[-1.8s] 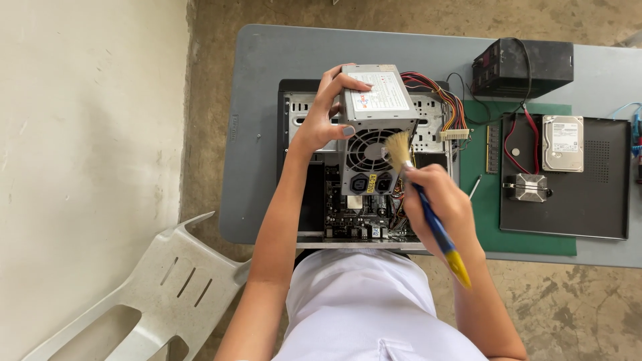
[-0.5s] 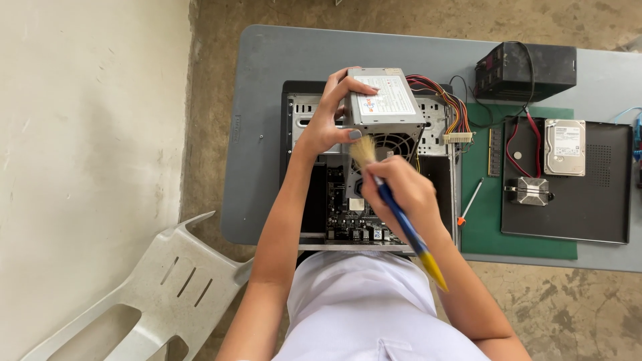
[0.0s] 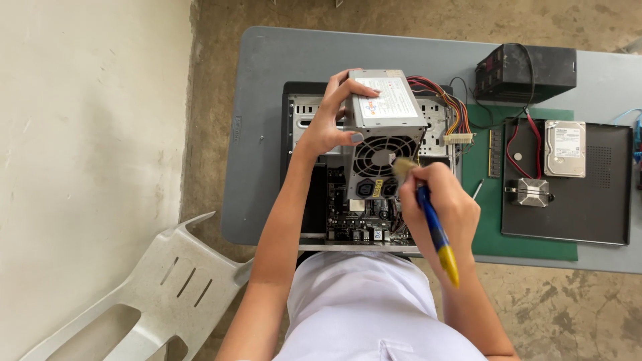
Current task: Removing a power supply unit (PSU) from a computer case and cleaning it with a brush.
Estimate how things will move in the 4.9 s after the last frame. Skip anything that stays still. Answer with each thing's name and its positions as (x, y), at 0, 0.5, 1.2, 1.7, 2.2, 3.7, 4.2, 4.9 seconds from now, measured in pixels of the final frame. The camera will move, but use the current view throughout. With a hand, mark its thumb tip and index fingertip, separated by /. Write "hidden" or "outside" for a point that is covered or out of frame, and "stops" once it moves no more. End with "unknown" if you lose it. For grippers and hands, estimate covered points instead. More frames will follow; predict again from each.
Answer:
blue and yellow handled brush: (428, 214) (407, 204) (411, 216) (404, 214) (397, 206) (442, 206) (436, 221) (394, 232)
left hand: (368, 145)/(374, 94) (370, 143)/(376, 92) (369, 145)/(376, 94) (368, 143)/(375, 92) (367, 140)/(374, 91) (370, 142)/(378, 93) (371, 143)/(377, 94) (370, 131)/(380, 97)
right hand: (414, 178)/(414, 182) (374, 181)/(375, 181) (381, 179)/(381, 178) (369, 193)/(379, 195) (372, 172)/(373, 173) (410, 177)/(413, 179) (417, 179)/(414, 182) (376, 208)/(383, 214)

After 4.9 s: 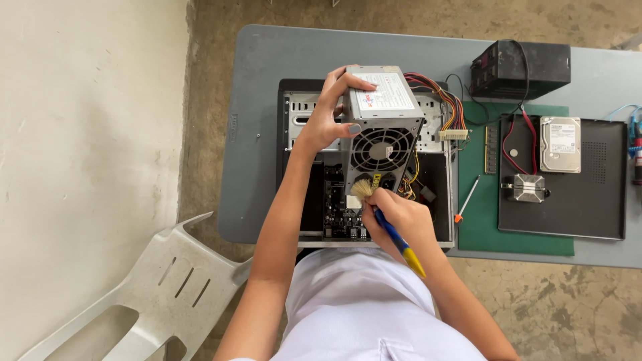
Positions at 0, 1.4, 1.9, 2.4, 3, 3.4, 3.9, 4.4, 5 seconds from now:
blue and yellow handled brush: (387, 227) (419, 232) (429, 243) (418, 229) (394, 226) (393, 226) (395, 232) (398, 242) (386, 223)
right hand: (369, 203)/(376, 209) (395, 201)/(397, 201) (400, 210)/(402, 208) (392, 216)/(397, 212) (369, 204)/(373, 202) (369, 203)/(372, 200) (370, 218)/(373, 215) (368, 222)/(371, 221) (368, 217)/(373, 215)

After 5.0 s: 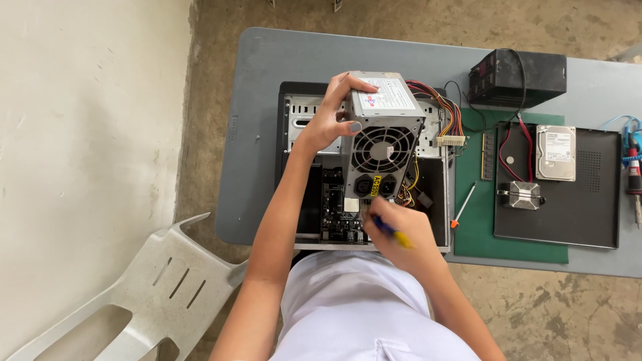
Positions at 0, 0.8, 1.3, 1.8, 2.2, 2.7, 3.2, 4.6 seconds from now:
blue and yellow handled brush: (384, 227) (452, 208) (416, 199) (385, 204) (392, 203) (408, 206) (392, 202) (444, 209)
right hand: (366, 221)/(371, 219) (430, 166)/(440, 158) (389, 165)/(390, 171) (358, 192)/(363, 192) (359, 190)/(364, 187) (378, 165)/(379, 165) (363, 169)/(366, 172) (418, 167)/(419, 168)

